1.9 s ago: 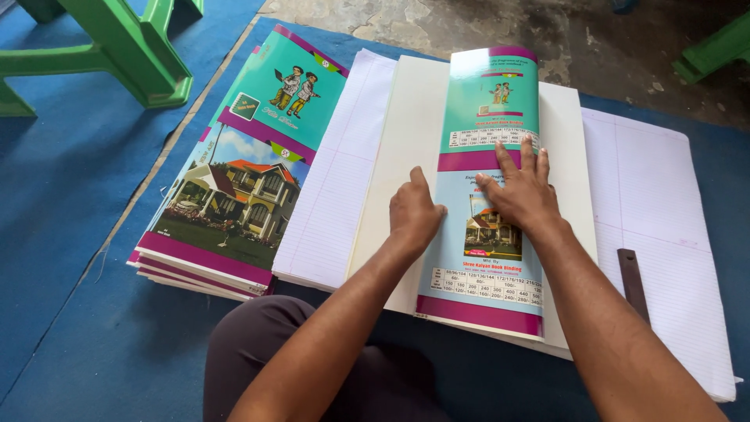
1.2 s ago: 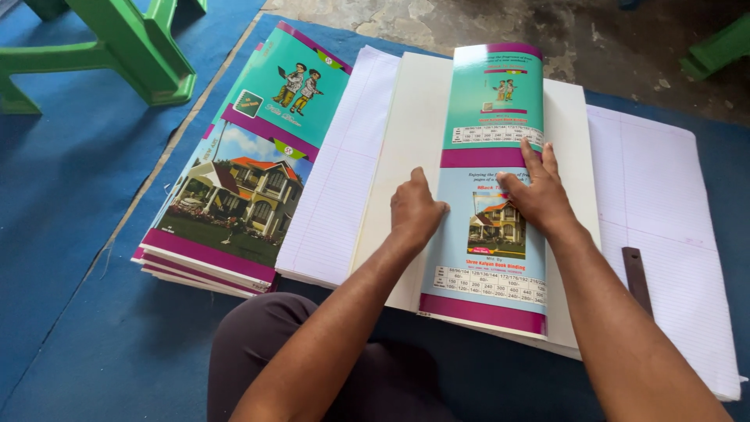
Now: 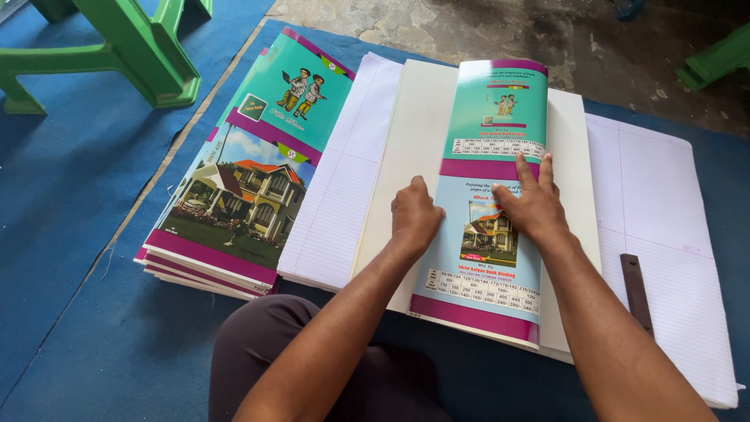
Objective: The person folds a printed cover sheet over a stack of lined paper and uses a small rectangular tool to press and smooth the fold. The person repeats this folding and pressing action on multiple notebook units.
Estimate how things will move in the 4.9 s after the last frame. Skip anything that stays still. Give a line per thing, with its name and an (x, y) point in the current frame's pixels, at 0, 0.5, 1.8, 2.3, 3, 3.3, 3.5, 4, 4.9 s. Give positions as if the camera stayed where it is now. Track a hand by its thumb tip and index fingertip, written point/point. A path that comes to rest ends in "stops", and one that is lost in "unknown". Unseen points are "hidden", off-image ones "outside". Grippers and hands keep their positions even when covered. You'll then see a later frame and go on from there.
dark brown rectangular tool: (636, 294) (636, 294) (636, 294) (636, 294) (636, 294) (636, 294) (636, 294) (641, 295) (548, 214)
left hand: (440, 209)/(427, 196) (432, 206)/(428, 199) (491, 179)/(466, 163) (494, 176)/(470, 165) (491, 183)/(468, 164) (490, 187)/(475, 168) (481, 203)/(491, 183) (469, 227)/(495, 185) (472, 212)/(496, 183)
right hand: (493, 189)/(520, 153) (492, 189)/(518, 156) (507, 179)/(519, 153) (505, 176)/(531, 150) (561, 157)/(554, 161) (611, 217)/(617, 203) (634, 251)/(652, 241) (635, 290)/(651, 276) (561, 226)/(533, 215)

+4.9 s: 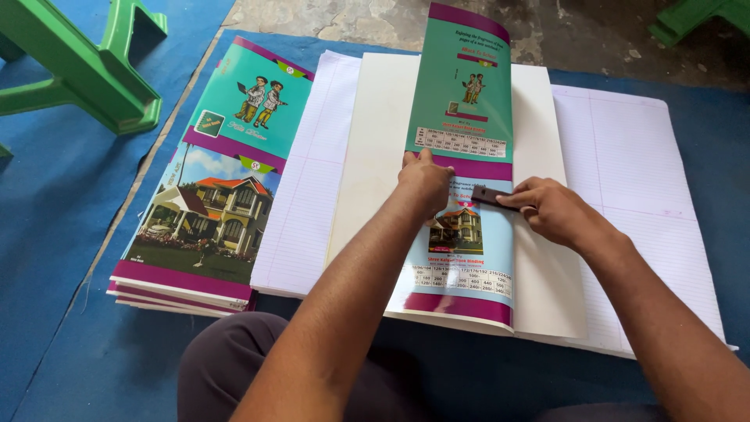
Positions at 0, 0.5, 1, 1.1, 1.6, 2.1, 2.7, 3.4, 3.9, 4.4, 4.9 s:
dark brown rectangular tool: (506, 200) (505, 181) (499, 131) (497, 123) (498, 93) (497, 68) (500, 77) (498, 136) (495, 177) (495, 214) (496, 248)
left hand: (432, 206)/(455, 173) (437, 198)/(453, 173) (451, 171)/(437, 161) (449, 176)/(445, 171) (444, 184)/(448, 164) (439, 190)/(445, 163) (448, 175)/(442, 166) (433, 202)/(451, 171) (428, 221)/(451, 176) (428, 230)/(452, 179) (426, 224)/(451, 178)
right hand: (523, 210)/(495, 202) (516, 192)/(495, 188) (502, 142)/(497, 147) (501, 134)/(496, 137) (496, 99)/(500, 105) (496, 73)/(499, 78) (509, 90)/(500, 74) (511, 145)/(501, 134) (516, 188)/(497, 172) (518, 227)/(496, 204) (514, 260)/(495, 239)

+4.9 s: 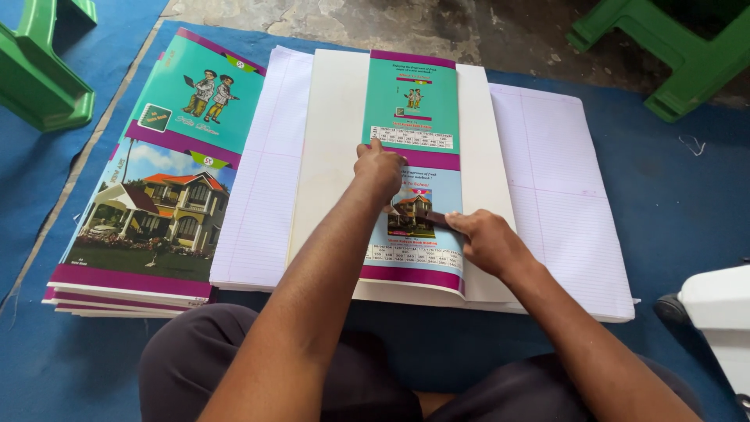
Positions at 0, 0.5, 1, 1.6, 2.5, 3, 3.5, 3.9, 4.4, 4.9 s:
printed teal and purple cover sheet: (411, 169) (412, 170) (402, 146) (409, 147) (414, 156) (417, 154) (417, 151) (415, 152) (414, 151) (423, 148)
dark brown rectangular tool: (446, 220) (444, 229) (445, 192) (457, 220) (476, 284) (484, 277) (567, 232) (560, 241) (576, 260) (576, 260)
left hand: (384, 206)/(405, 164) (385, 210)/(404, 164) (386, 193)/(393, 148) (392, 186)/(392, 151) (393, 197)/(377, 180) (395, 244)/(374, 208) (397, 244)/(375, 208) (396, 243)/(374, 207) (397, 242)/(375, 207) (397, 238)/(381, 206)
right hand: (463, 233)/(446, 215) (465, 244)/(448, 221) (465, 204)/(447, 189) (468, 230)/(452, 217) (484, 272)/(465, 264) (491, 273)/(473, 259) (561, 247)/(558, 227) (548, 245)/(552, 231) (476, 236)/(484, 227) (478, 230)/(473, 217)

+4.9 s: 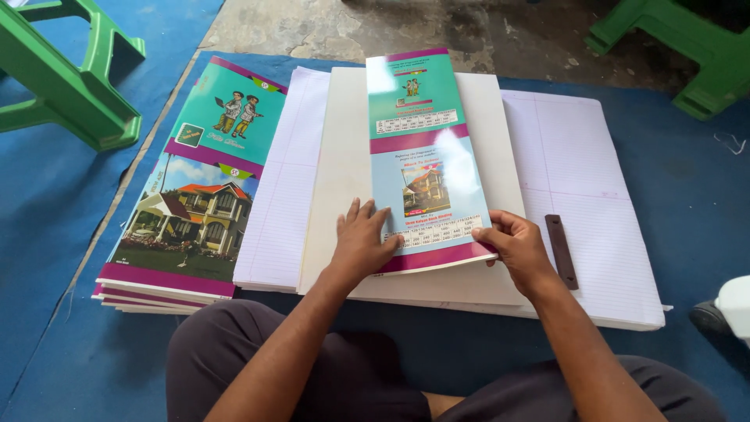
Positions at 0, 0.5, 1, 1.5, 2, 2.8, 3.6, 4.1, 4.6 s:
printed teal and purple cover sheet: (422, 154) (423, 141) (407, 137) (348, 139) (293, 145) (206, 165) (206, 180) (199, 174) (199, 174)
printed cover sheet with white back: (349, 171) (349, 171) (349, 171) (349, 171) (349, 171) (349, 171) (416, 175) stops
left hand: (400, 239)/(386, 209) (485, 194)/(426, 162) (445, 168)/(414, 156) (336, 149)/(327, 129) (238, 172)/(233, 139) (137, 199)/(131, 162) (156, 219)/(143, 195) (279, 194)/(268, 184) (325, 205)/(309, 194)
right hand: (476, 229)/(473, 218) (465, 223)/(462, 206) (481, 222)/(453, 205) (470, 212)/(462, 209) (467, 220)/(467, 216) (470, 220)/(469, 215) (503, 236)/(524, 239) (503, 239)/(524, 235) (515, 229)/(532, 219)

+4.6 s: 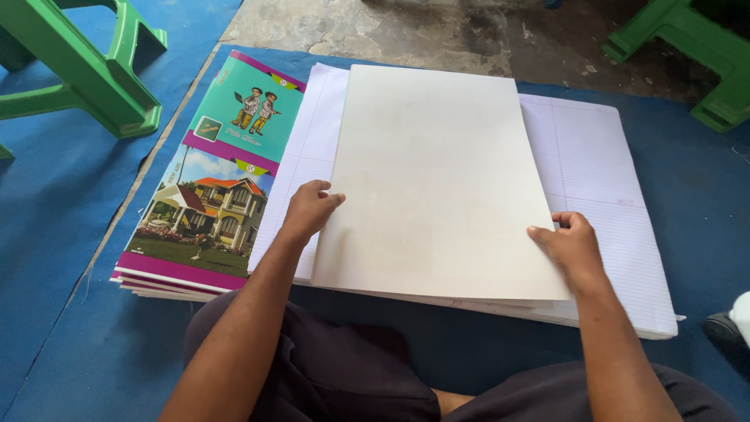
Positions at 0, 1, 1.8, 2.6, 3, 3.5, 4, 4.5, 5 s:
printed cover sheet with white back: (437, 173) (453, 171) (482, 175) (454, 172) (444, 158) (441, 155) (442, 156) (441, 155) (442, 161)
left hand: (341, 197)/(326, 186) (354, 197)/(346, 198) (395, 204)/(380, 203) (389, 203)/(394, 186) (403, 176)/(402, 192) (407, 179)/(405, 196) (406, 181)/(406, 196) (401, 180)/(395, 174) (402, 187)/(371, 164)
right hand: (530, 229)/(547, 220) (560, 216)/(561, 203) (583, 161)/(552, 138) (450, 211)/(448, 176) (418, 221)/(417, 187) (435, 169)/(447, 141) (465, 143)/(471, 127) (457, 151)/(473, 126) (452, 157)/(470, 131)

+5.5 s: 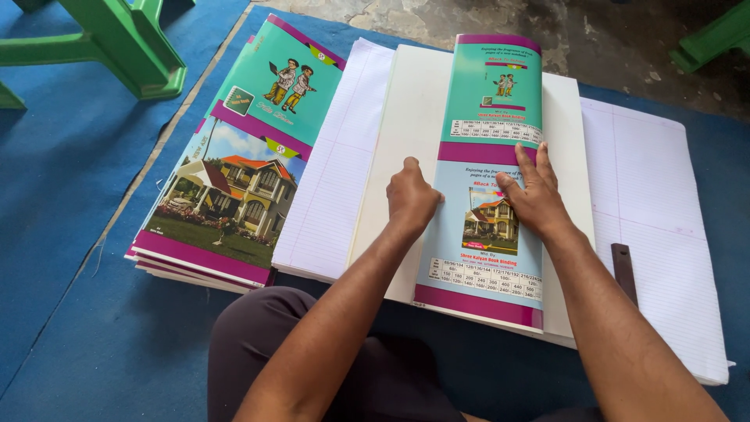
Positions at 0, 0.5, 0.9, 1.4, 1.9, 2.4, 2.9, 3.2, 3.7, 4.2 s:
dark brown rectangular tool: (625, 275) (625, 275) (625, 275) (625, 275) (625, 275) (625, 275) (625, 275) (625, 275) (625, 275) (651, 283)
left hand: (439, 195)/(420, 178) (429, 190)/(422, 179) (429, 187)/(427, 180) (437, 194)/(423, 171) (428, 191)/(427, 177) (455, 190)/(458, 182) (470, 215)/(468, 178) (473, 216)/(477, 158) (476, 216)/(477, 160) (479, 217)/(479, 160)
right hand: (499, 175)/(519, 147) (496, 177)/(516, 147) (496, 179)/(517, 150) (497, 179)/(517, 151) (494, 182)/(515, 153) (490, 189)/(509, 164) (493, 185)/(510, 161) (498, 178)/(513, 160) (575, 194)/(582, 177) (619, 275)/(641, 279)

